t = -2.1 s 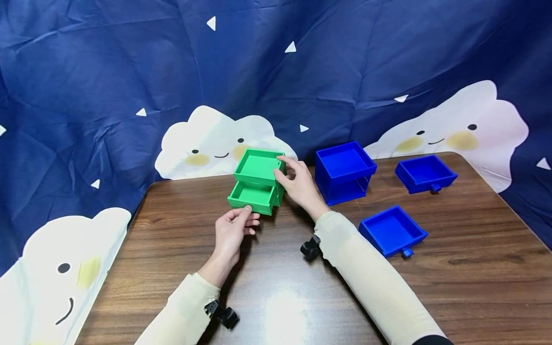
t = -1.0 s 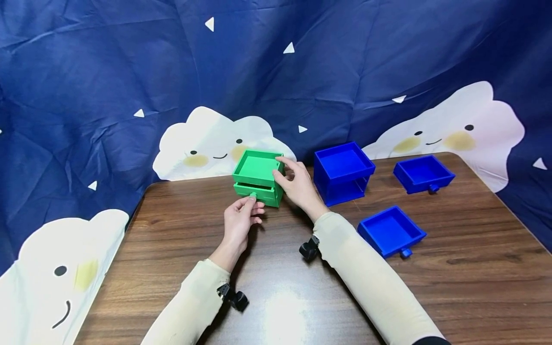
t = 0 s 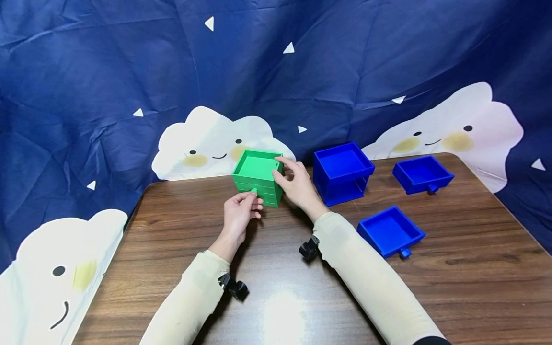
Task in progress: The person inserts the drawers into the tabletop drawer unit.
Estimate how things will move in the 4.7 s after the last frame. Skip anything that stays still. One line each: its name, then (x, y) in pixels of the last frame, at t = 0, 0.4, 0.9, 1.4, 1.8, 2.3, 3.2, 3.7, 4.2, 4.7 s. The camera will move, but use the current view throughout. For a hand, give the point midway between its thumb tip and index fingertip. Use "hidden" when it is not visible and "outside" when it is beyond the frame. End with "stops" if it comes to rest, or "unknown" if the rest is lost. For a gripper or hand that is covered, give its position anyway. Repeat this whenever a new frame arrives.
left hand: (264, 193) (265, 193) (265, 194) (264, 199) (266, 202) (269, 205) (280, 206) (290, 204) (302, 201) (310, 197)
right hand: (281, 165) (281, 165) (281, 163) (287, 166) (291, 169) (293, 175) (302, 188) (311, 189) (319, 192) (331, 195)

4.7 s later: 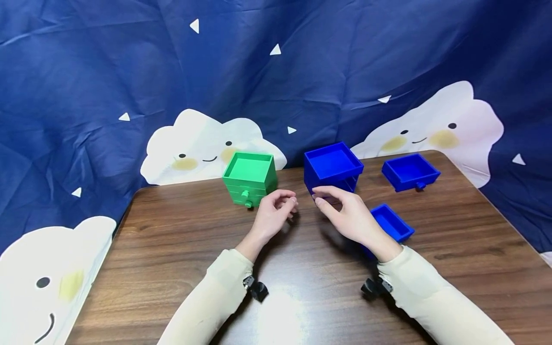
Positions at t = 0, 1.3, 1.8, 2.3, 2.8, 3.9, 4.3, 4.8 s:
left hand: (301, 198) (310, 182) (313, 171) (317, 167) (322, 165) stops
right hand: (321, 194) (355, 203) (373, 208) (388, 215) (398, 221) (407, 237) (409, 240) (409, 244)

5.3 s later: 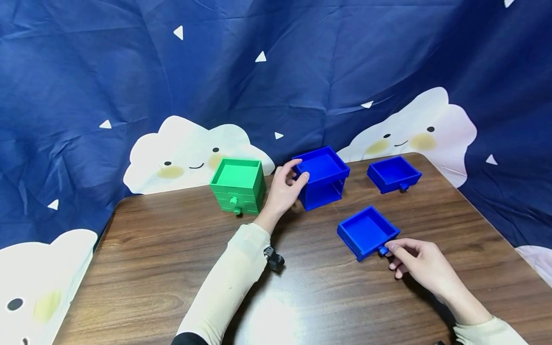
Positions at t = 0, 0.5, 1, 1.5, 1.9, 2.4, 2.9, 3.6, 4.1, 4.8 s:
blue drawer with knob: (367, 233) (367, 233) (367, 232) (367, 232) (367, 232) (364, 231) (362, 229) (356, 226) (350, 223) (347, 219)
right hand: (392, 246) (386, 251) (384, 253) (384, 251) (384, 250) (382, 249) (379, 247) (373, 244) (368, 240) (363, 236)

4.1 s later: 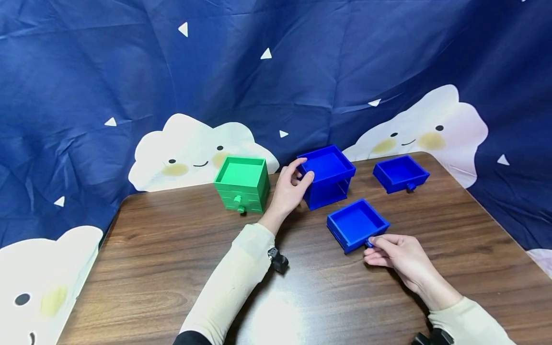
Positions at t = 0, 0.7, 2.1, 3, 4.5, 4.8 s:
blue drawer with knob: (357, 225) (354, 221) (347, 213) (340, 210) (337, 207) (336, 206)
right hand: (374, 241) (368, 236) (360, 228) (352, 224) (349, 220) (347, 218)

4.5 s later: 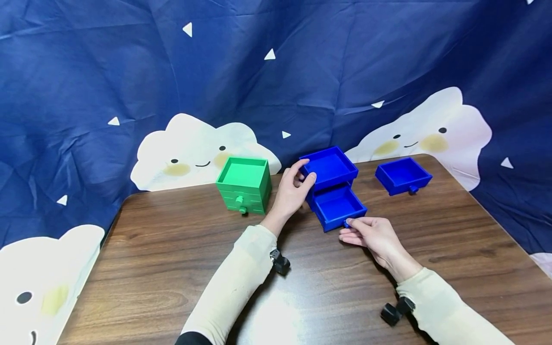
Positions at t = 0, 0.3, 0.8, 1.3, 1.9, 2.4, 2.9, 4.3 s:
blue drawer with knob: (339, 208) (338, 207) (336, 206) (335, 204) (334, 203) (332, 202) (331, 200) (331, 198)
right hand: (351, 221) (349, 219) (347, 217) (346, 215) (343, 210) (341, 207) (338, 203) (370, 198)

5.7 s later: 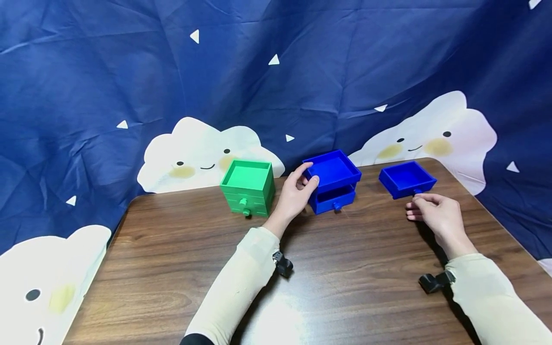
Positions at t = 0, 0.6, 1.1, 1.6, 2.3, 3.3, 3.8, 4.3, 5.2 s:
blue drawer with knob: (408, 179) (408, 179) (408, 179) (408, 179) (407, 180) (410, 185) (406, 189) (400, 192) (391, 198)
right hand: (417, 197) (424, 194) (426, 193) (427, 192) (420, 191) (420, 192) (417, 198) (411, 202) (404, 211)

